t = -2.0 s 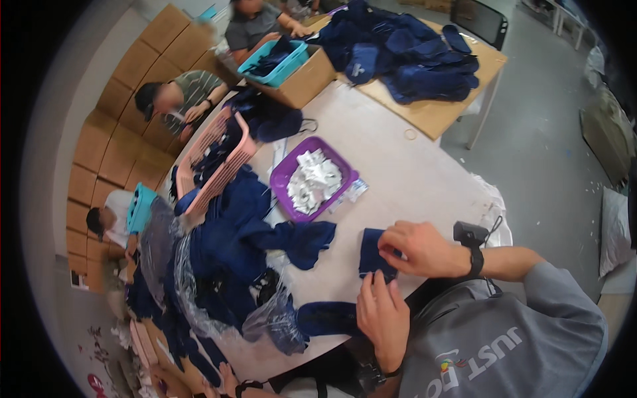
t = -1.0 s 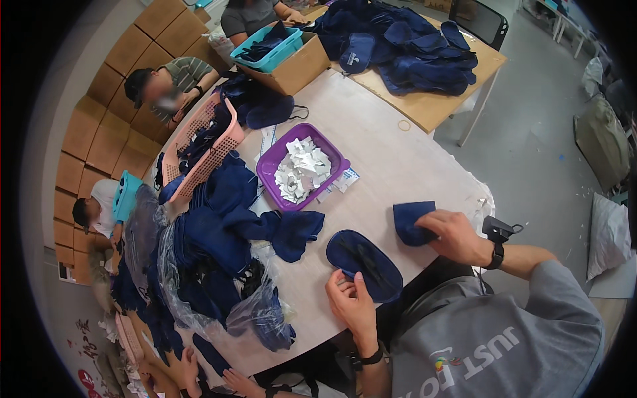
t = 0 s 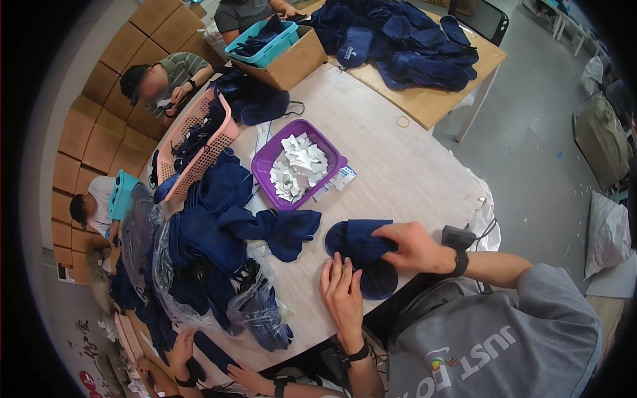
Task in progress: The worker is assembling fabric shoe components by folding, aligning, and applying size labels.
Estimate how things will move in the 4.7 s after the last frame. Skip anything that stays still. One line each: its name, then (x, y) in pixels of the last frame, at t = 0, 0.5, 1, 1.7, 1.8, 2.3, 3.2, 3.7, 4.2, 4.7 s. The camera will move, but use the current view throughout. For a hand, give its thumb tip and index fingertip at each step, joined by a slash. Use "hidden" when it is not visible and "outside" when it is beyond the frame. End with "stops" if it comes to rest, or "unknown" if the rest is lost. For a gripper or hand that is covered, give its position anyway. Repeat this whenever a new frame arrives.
folded navy cloth: (369, 240) (402, 215) (361, 262) (361, 263) (360, 261) (361, 266) (378, 266) (389, 267) (390, 265) (392, 260)
navy oval eye mask: (361, 261) (362, 259) (357, 256) (357, 255) (356, 256) (358, 254) (375, 250) (386, 254) (387, 254) (386, 246)
left hand: (358, 271)/(348, 259) (356, 273)/(349, 258) (354, 275)/(326, 256) (353, 274)/(326, 257) (359, 272)/(325, 256) (369, 281)/(338, 267) (392, 303)/(391, 287) (408, 297)/(405, 280) (404, 294)/(406, 283) (401, 292)/(405, 280)
right hand: (385, 255)/(375, 234) (419, 237)/(409, 214) (388, 284)/(373, 273) (390, 284)/(373, 274) (388, 288)/(374, 275) (380, 279)/(362, 269) (405, 299)/(398, 281) (369, 256)/(375, 243) (369, 254)/(368, 239) (397, 249)/(402, 230)

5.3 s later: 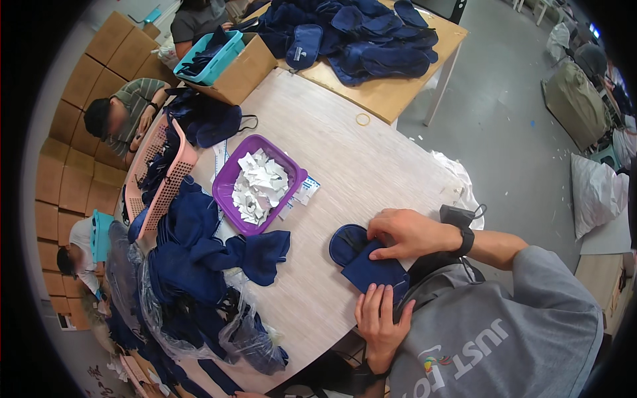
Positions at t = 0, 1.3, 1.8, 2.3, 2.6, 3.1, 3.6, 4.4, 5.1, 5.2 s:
folded navy cloth: (373, 270) (378, 278) (381, 281) (381, 280) (385, 281) (381, 278) (371, 261) (367, 260) stops
left hand: (404, 299)/(392, 286) (399, 298)/(389, 283) (395, 302)/(391, 278) (391, 295)/(385, 275) (385, 292)/(378, 275) (391, 301)/(389, 286) (389, 295)/(388, 284) (375, 278)/(360, 266) (378, 284)/(374, 274) (375, 282)/(372, 271)
right hand: (373, 257)/(380, 241) (372, 276)/(373, 268) (371, 268)/(371, 264) (370, 268)/(370, 264) (369, 267)/(367, 264) (369, 268)/(367, 264) (410, 291)/(392, 280) (376, 277)/(383, 258) (402, 275)/(385, 268) (399, 275)/(382, 265)

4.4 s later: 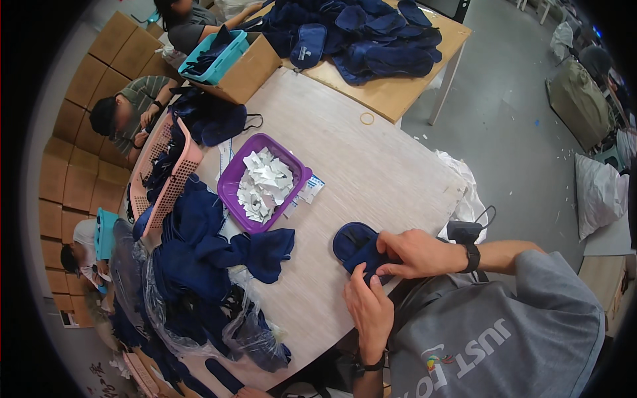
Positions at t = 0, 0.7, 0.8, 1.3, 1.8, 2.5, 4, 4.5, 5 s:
navy oval eye mask: (360, 250) (360, 248) (360, 248) (359, 248) (355, 244) (372, 270) (347, 274) (347, 272) (335, 300)
purple basket of paper scraps: (263, 183) (263, 183) (263, 183) (263, 183) (263, 183) (263, 183) (263, 183) (236, 174) (245, 162)
left hand: (378, 276)/(364, 264) (382, 283)/(378, 272) (379, 280)/(375, 270) (362, 259)/(354, 255) (369, 265)/(361, 254) (377, 284)/(365, 269) (355, 278)/(339, 274) (355, 277)/(338, 273) (346, 303)/(334, 300)
right hand: (380, 275)/(386, 256) (406, 274)/(388, 267) (403, 273)/(386, 263) (372, 258)/(373, 245) (366, 250)/(370, 236) (390, 282)/(379, 265) (295, 206)/(278, 173) (282, 176)/(278, 171) (346, 224)/(340, 218)

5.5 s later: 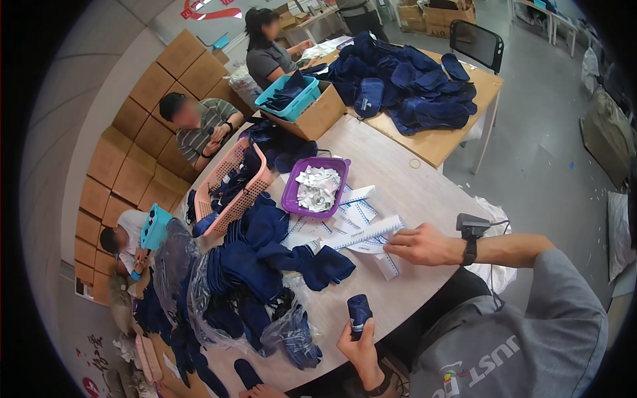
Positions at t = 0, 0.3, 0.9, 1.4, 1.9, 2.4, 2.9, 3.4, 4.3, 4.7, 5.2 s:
navy oval eye mask: (359, 316) (364, 309) (372, 298) (367, 295) (375, 289) (363, 286) (370, 286) (370, 286) (375, 293) (374, 289) (388, 296)
white paper band with blue edge: (383, 242) (440, 200) (442, 199) (442, 199) (399, 218) (405, 236) (388, 299) (389, 299) (395, 309) (390, 298) (361, 279)
white paper band with blue edge: (362, 233) (370, 248) stops
white paper band with blue edge: (366, 246) (372, 241) (388, 283) (408, 285) stops
left hand: (371, 319)/(367, 321) (370, 314)/(367, 310) (377, 303)/(376, 298) (375, 302)/(372, 296) (386, 299)/(378, 288) (372, 292)/(355, 280) (376, 296)/(357, 280) (376, 298)/(359, 280) (374, 305)/(366, 287) (379, 291)/(357, 283) (399, 305)/(372, 293)
right hand: (399, 258)/(390, 252) (409, 256)/(400, 251) (427, 302)/(422, 300) (431, 239)/(438, 210) (378, 253)/(384, 247) (378, 216)/(378, 217) (376, 295)/(387, 272) (376, 295)/(366, 260) (381, 307)/(374, 272) (384, 299)/(396, 290) (395, 311)/(380, 292)

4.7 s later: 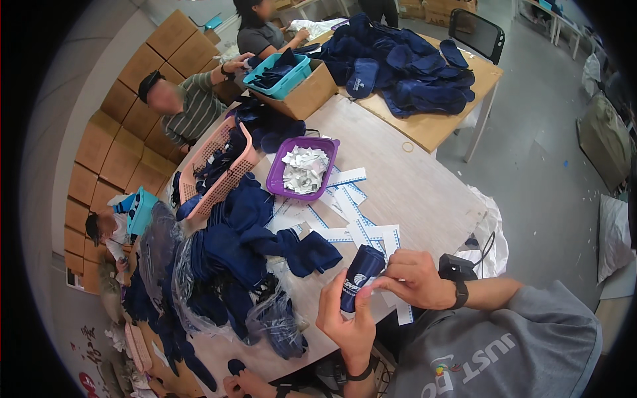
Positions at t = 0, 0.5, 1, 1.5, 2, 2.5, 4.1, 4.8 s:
navy oval eye mask: (362, 278) (377, 285) (385, 297) (387, 300) (388, 299) (388, 301) hidden (373, 308)
white paper band with blue edge: (379, 290) (349, 268) (347, 263) (354, 281) (358, 276) (387, 322) (388, 315) (371, 311)
left hand: (367, 281)/(345, 270) (388, 296)/(360, 282) (390, 303)/(375, 288) (388, 304)/(380, 289) (389, 303)/(381, 289) (382, 312)/(385, 299) (384, 314)/(386, 303) (375, 305)/(368, 297)
right hand: (372, 289)/(385, 280) (384, 301)/(368, 281) (391, 313)/(391, 292) (393, 318)/(388, 299) (398, 317)/(393, 304) (395, 317)/(389, 311) (394, 292)/(399, 284) (391, 306)/(392, 288)

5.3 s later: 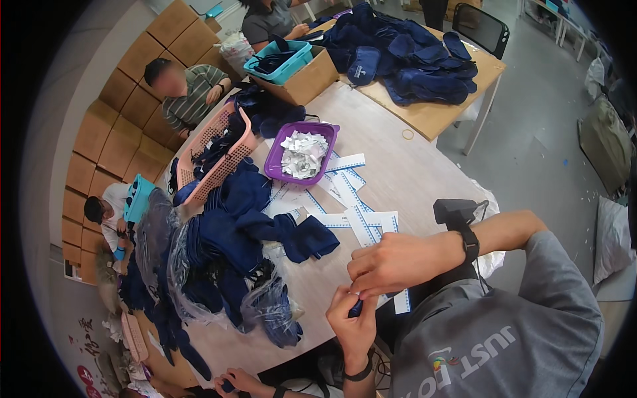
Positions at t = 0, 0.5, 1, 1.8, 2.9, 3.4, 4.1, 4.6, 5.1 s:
navy oval eye mask: (362, 302) (382, 301) (384, 304) (381, 306) (360, 301) (360, 304) (356, 308) (337, 289) (346, 301)
white paper band with blue edge: (372, 298) (378, 300) (381, 301) (377, 304) (356, 301) (355, 304) (349, 302) (326, 286) (342, 297)
left hand: (373, 290)/(366, 289) (382, 296)/(376, 293) (384, 297)/(381, 295) (382, 301)/(380, 295) (357, 292)/(353, 288) (359, 296)/(356, 293) (354, 302)/(351, 297) (335, 285)/(335, 282) (350, 301)/(344, 291)
right hand: (368, 299)/(362, 289) (362, 294)/(364, 293) (365, 295)/(368, 293) (360, 296)/(369, 293) (348, 297)/(349, 287) (342, 301)/(344, 292) (304, 184)/(304, 185) (346, 284)/(337, 259) (366, 286)/(363, 274)

